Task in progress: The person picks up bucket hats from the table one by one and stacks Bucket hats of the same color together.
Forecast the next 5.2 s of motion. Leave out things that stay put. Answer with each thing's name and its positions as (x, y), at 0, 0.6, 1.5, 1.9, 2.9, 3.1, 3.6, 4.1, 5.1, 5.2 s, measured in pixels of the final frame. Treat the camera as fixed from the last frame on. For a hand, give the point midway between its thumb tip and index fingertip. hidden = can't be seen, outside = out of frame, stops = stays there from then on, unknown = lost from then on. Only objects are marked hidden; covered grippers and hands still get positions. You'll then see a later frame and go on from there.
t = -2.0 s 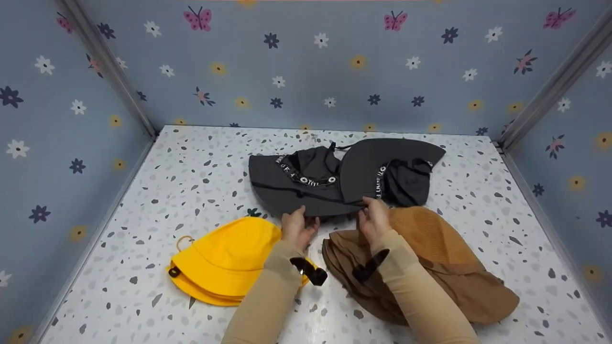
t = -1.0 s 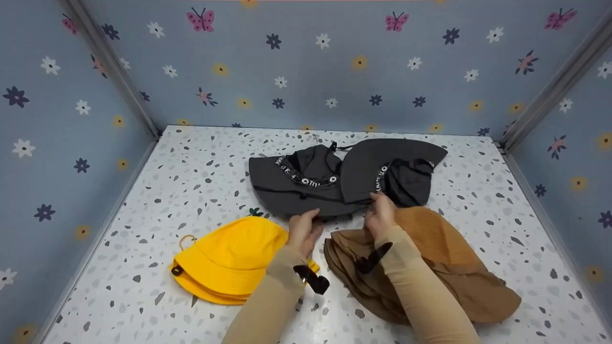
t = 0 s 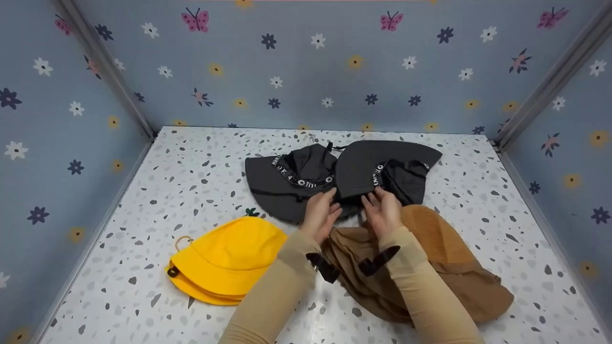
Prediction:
dark gray bucket hat with white lettering: (382, 171) (380, 172) (376, 175) (377, 176) (374, 176) (371, 175) (360, 176) (349, 172) (339, 165) (338, 165)
left hand: (320, 186) (328, 183) (341, 189) (343, 189) (337, 171) (334, 170) (326, 166) (322, 170) (324, 177) (327, 178)
right hand: (374, 183) (372, 189) (360, 186) (369, 183) (367, 181) (366, 183) (366, 188) (366, 189) (370, 183) (368, 182)

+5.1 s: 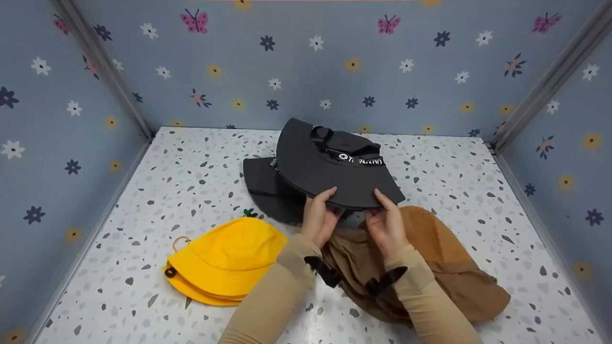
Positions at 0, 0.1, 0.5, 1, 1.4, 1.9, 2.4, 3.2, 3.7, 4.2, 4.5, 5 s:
dark gray bucket hat with white lettering: (337, 166) (336, 166) (331, 164) (340, 173) (341, 170) (329, 167) (320, 166) (328, 171) (332, 173) (335, 174) (335, 174) (327, 177)
left hand: (321, 178) (324, 179) (330, 179) (331, 179) (321, 179) (322, 183) (324, 182) (321, 188) (305, 184) (286, 178) (279, 178) (270, 180)

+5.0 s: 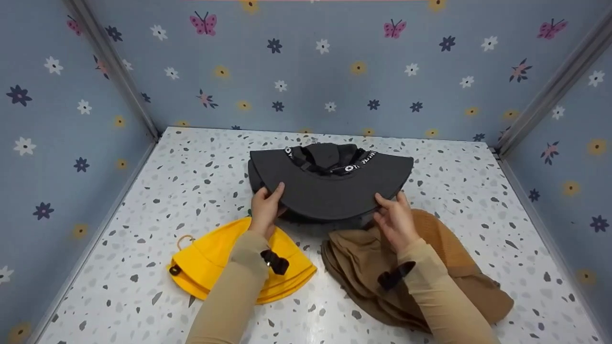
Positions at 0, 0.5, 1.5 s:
dark gray bucket hat with white lettering: (331, 179) (322, 176) (316, 179)
left hand: (275, 181) (260, 176) (255, 178)
right hand: (373, 184) (365, 178) (354, 190)

